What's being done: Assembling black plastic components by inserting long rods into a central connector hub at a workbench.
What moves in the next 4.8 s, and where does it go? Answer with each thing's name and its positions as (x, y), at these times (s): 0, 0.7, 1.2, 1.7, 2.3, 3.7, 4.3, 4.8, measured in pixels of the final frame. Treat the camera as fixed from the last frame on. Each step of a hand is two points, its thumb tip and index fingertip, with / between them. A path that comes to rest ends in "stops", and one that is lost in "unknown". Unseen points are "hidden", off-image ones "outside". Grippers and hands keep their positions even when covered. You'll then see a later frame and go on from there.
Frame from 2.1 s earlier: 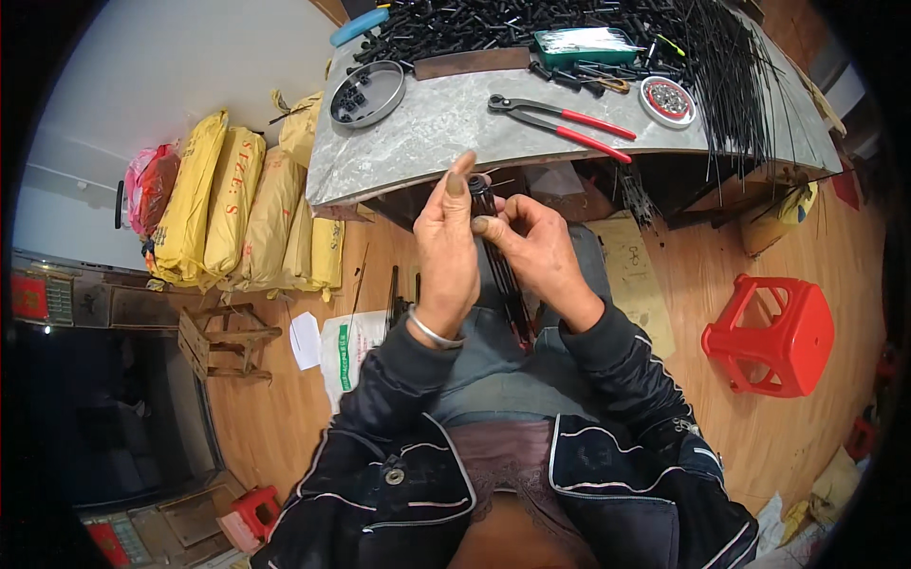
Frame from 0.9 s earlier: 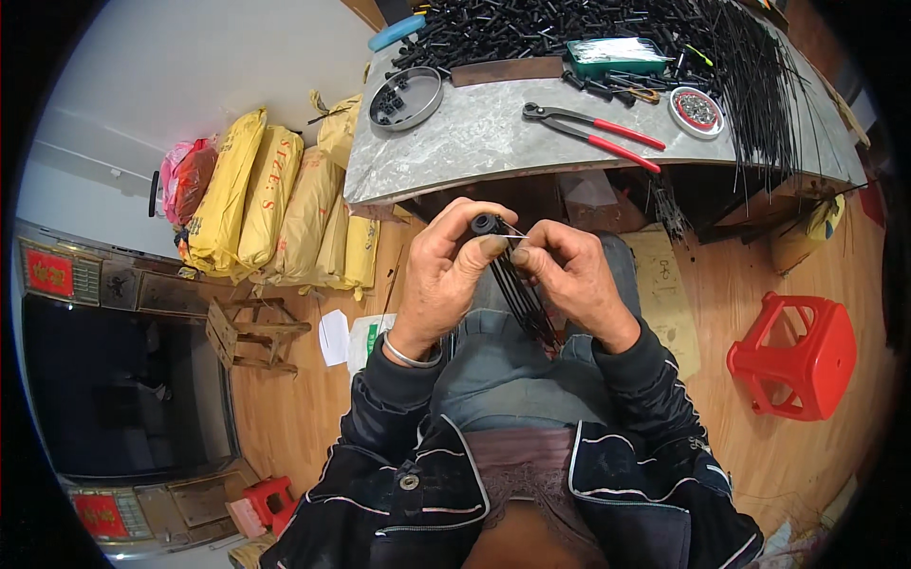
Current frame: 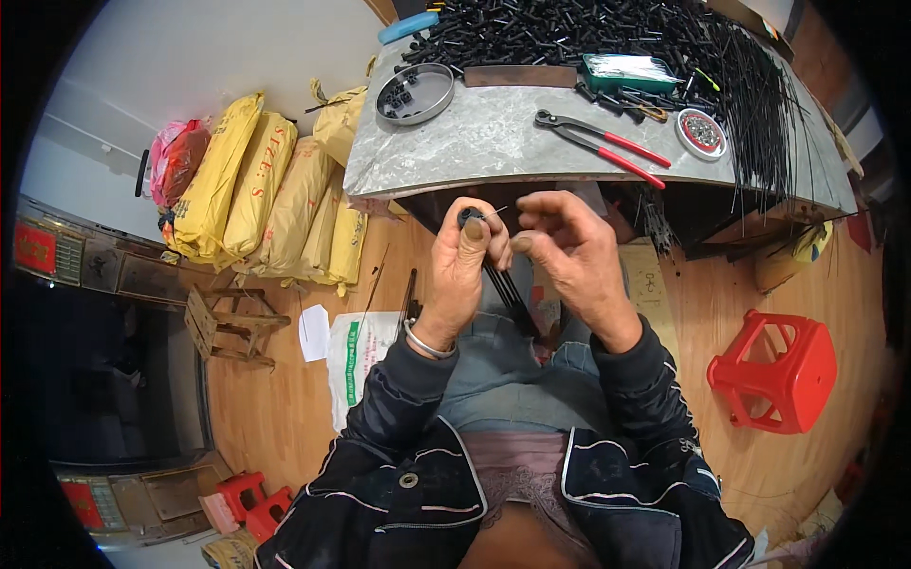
red-handled pincers: (598, 141) (598, 141) (593, 125) (573, 227) (565, 298) (569, 312) (563, 312) (638, 203)
black rod bundle with hub: (504, 287) (494, 289) (497, 287) (501, 271) (521, 290) (515, 305) stops
left hand: (473, 220)/(500, 226) (463, 230)/(493, 241) (446, 210)/(509, 223) (455, 203)/(513, 219) (479, 218)/(519, 247) (480, 222)/(527, 268) (485, 217)/(529, 269) (462, 223)/(505, 259)
right hand: (524, 228)/(529, 215) (499, 214)/(501, 230) (607, 138)/(619, 136) (613, 232)/(615, 208) (584, 348)/(572, 324) (579, 338)/(567, 342) (564, 330)/(569, 363) (663, 208)/(657, 193)

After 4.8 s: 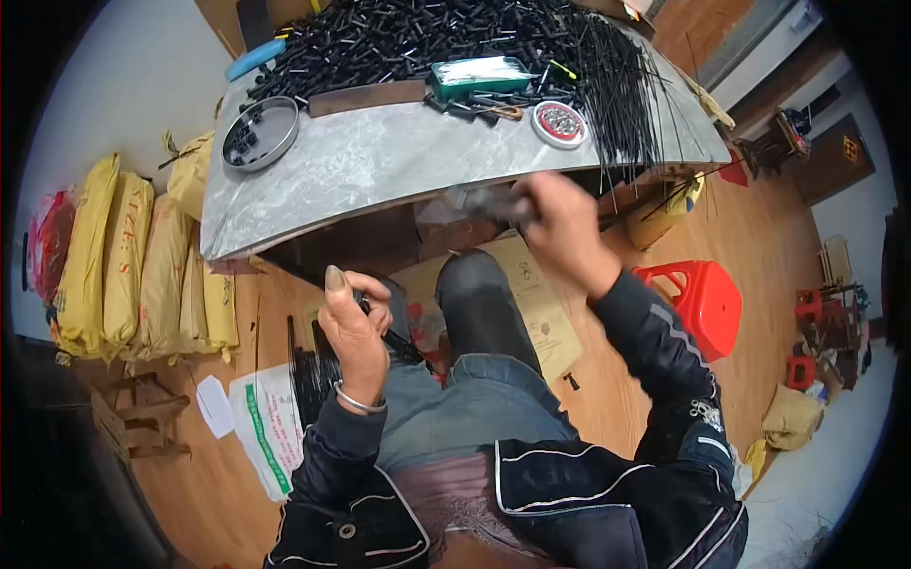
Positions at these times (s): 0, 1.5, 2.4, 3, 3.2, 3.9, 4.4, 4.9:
red-handled pincers: (505, 208) (493, 174) (411, 229) (411, 243) (413, 237) (415, 237) (414, 239) (408, 251)
black rod bundle with hub: (396, 341) (389, 321) (377, 336) (371, 338) (373, 335) (371, 335) (368, 335) (360, 331)
left hand: (327, 272)/(379, 297) (357, 285)/(399, 243) (347, 297)/(369, 253) (336, 285)/(365, 245) (342, 284)/(366, 245) (351, 279)/(372, 244) (342, 283)/(372, 249) (329, 274)/(368, 248)
right hand: (531, 206)/(524, 194) (471, 179)/(470, 202) (368, 243)/(372, 253) (374, 269)/(370, 276) (374, 266)/(369, 273) (374, 265)/(372, 270) (372, 265)/(369, 271) (376, 274)/(367, 269)

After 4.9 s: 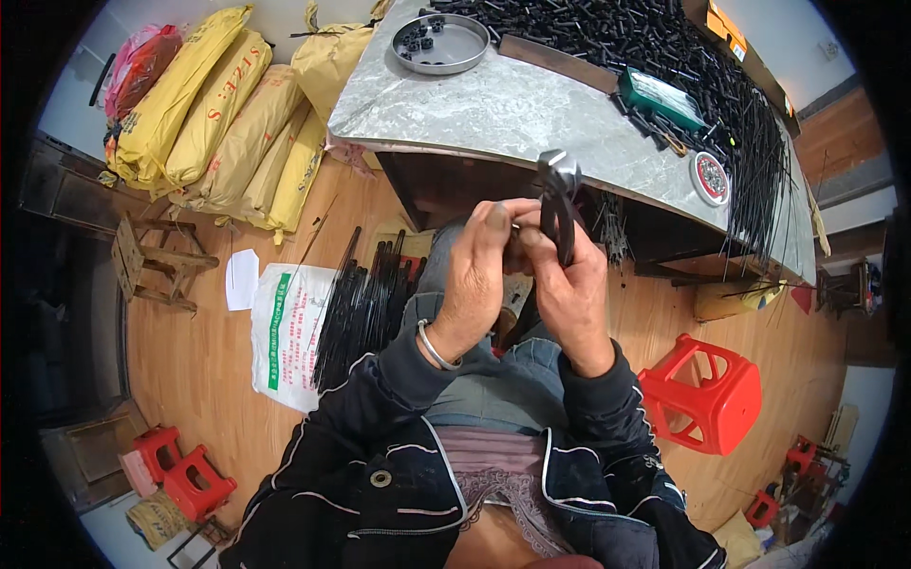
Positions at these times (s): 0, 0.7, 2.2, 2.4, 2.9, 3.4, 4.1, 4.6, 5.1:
red-handled pincers: (558, 225) (578, 316) (588, 125) (595, 125) (603, 129) (618, 142) stops
black rod bundle with hub: (510, 282) (521, 294) hidden (349, 265) (372, 289) hidden hidden hidden hidden
single long black rib: hidden hidden hidden hidden hidden (757, 233) (734, 259) (795, 338) (780, 175)
left hand: (499, 210)/(535, 204) (514, 199)/(535, 256) unknown
right hand: (533, 232)/(523, 223) (559, 324)/(548, 329) (571, 141)/(600, 126) (577, 133)/(602, 119) (588, 135)/(600, 109) (760, 215)/(768, 211) (724, 270)/(720, 273) (825, 309)/(817, 306) (768, 158)/(769, 183)

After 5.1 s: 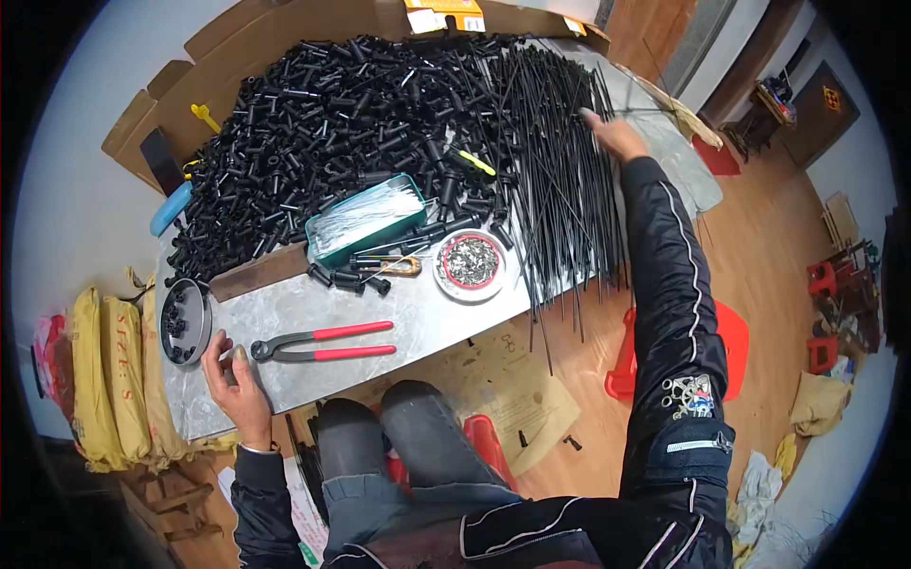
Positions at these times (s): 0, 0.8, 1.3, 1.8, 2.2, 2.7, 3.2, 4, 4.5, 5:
red-handled pincers: (320, 344) (320, 344) (320, 344) (320, 344) (320, 344) (320, 344) (320, 344) (320, 344) (320, 344) (335, 325)
bunch of long black ribs: hidden (620, 143) outside (133, 328) hidden (118, 310) (163, 329) (159, 322) (174, 333) (162, 323)
left hand: (238, 351)/(225, 333) (255, 346)/(242, 324) (249, 346)/(241, 330) (129, 329)/(190, 322) unknown
right hand: (587, 113)/(610, 133) (599, 106)/(607, 122) (577, 3)/outside (217, 389)/(227, 376) (79, 358)/(108, 381) (173, 367)/(186, 370) (211, 397)/(214, 385) (217, 408)/(233, 403) (274, 445)/(294, 446) (363, 330)/(357, 309)

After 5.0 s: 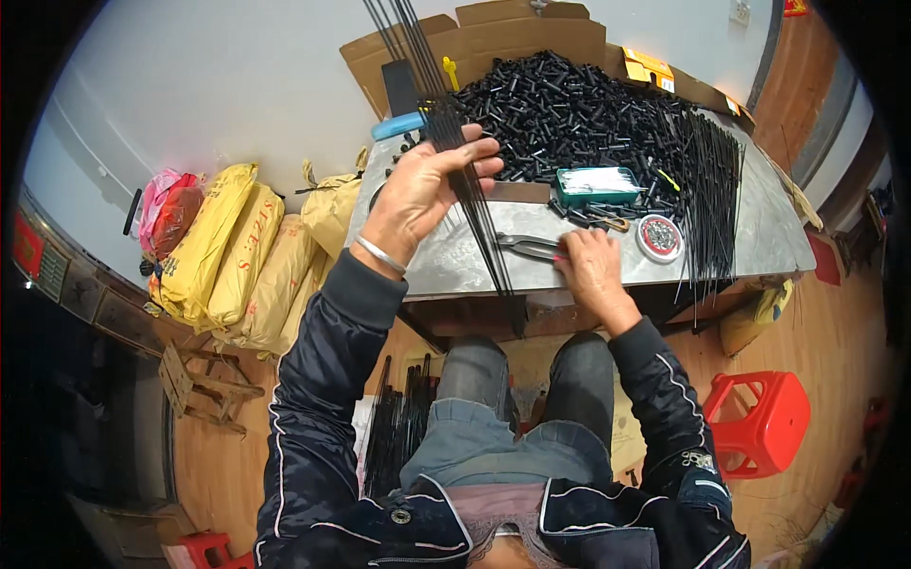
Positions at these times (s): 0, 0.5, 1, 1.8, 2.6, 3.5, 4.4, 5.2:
red-handled pincers: (549, 249) (586, 254) stops
bunch of long black ribs: (458, 164) (473, 211) (497, 246) (497, 244) (495, 235) (501, 238) (498, 245) (505, 245)
thin silver wire: hidden hidden hidden hidden hidden (600, 145) (531, 188) (538, 191)
left hand: (466, 134)/(481, 134) (482, 200)/(508, 205) (512, 264)/(523, 261) (490, 283)/(487, 212) (504, 203)/(514, 194) (511, 199)/(523, 195) (510, 198)/(522, 196) (522, 201)/(533, 200)
right hand: (564, 262)/(568, 245) (482, 239)/(470, 230) (535, 189)/(521, 157) (490, 247)/(474, 248) (599, 168)/(601, 167) (598, 152)/(599, 149) (544, 197)/(535, 185) (549, 192)/(543, 184)

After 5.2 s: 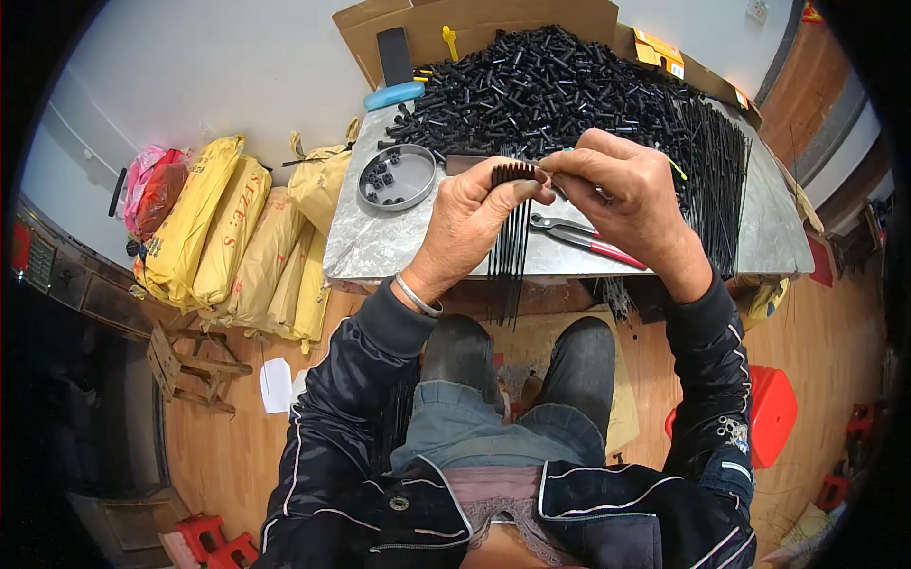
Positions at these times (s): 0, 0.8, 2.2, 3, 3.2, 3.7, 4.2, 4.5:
bunch of long black ribs: (510, 230) (506, 236) (544, 232) (527, 235) (529, 236) (534, 236) (534, 236) hidden
thin silver wire: (549, 174) (524, 167) (579, 135) (555, 127) (558, 124) (582, 125) (582, 124) hidden
left hand: (531, 184)/(543, 183) (523, 206)/(525, 169) (528, 277)/(513, 207) (529, 286)/(518, 218) stops
right hand: (561, 176)/(556, 167) (520, 173)/(542, 158) (614, 146)/(620, 140) (543, 156)/(540, 151) (535, 153)/(530, 149) stops

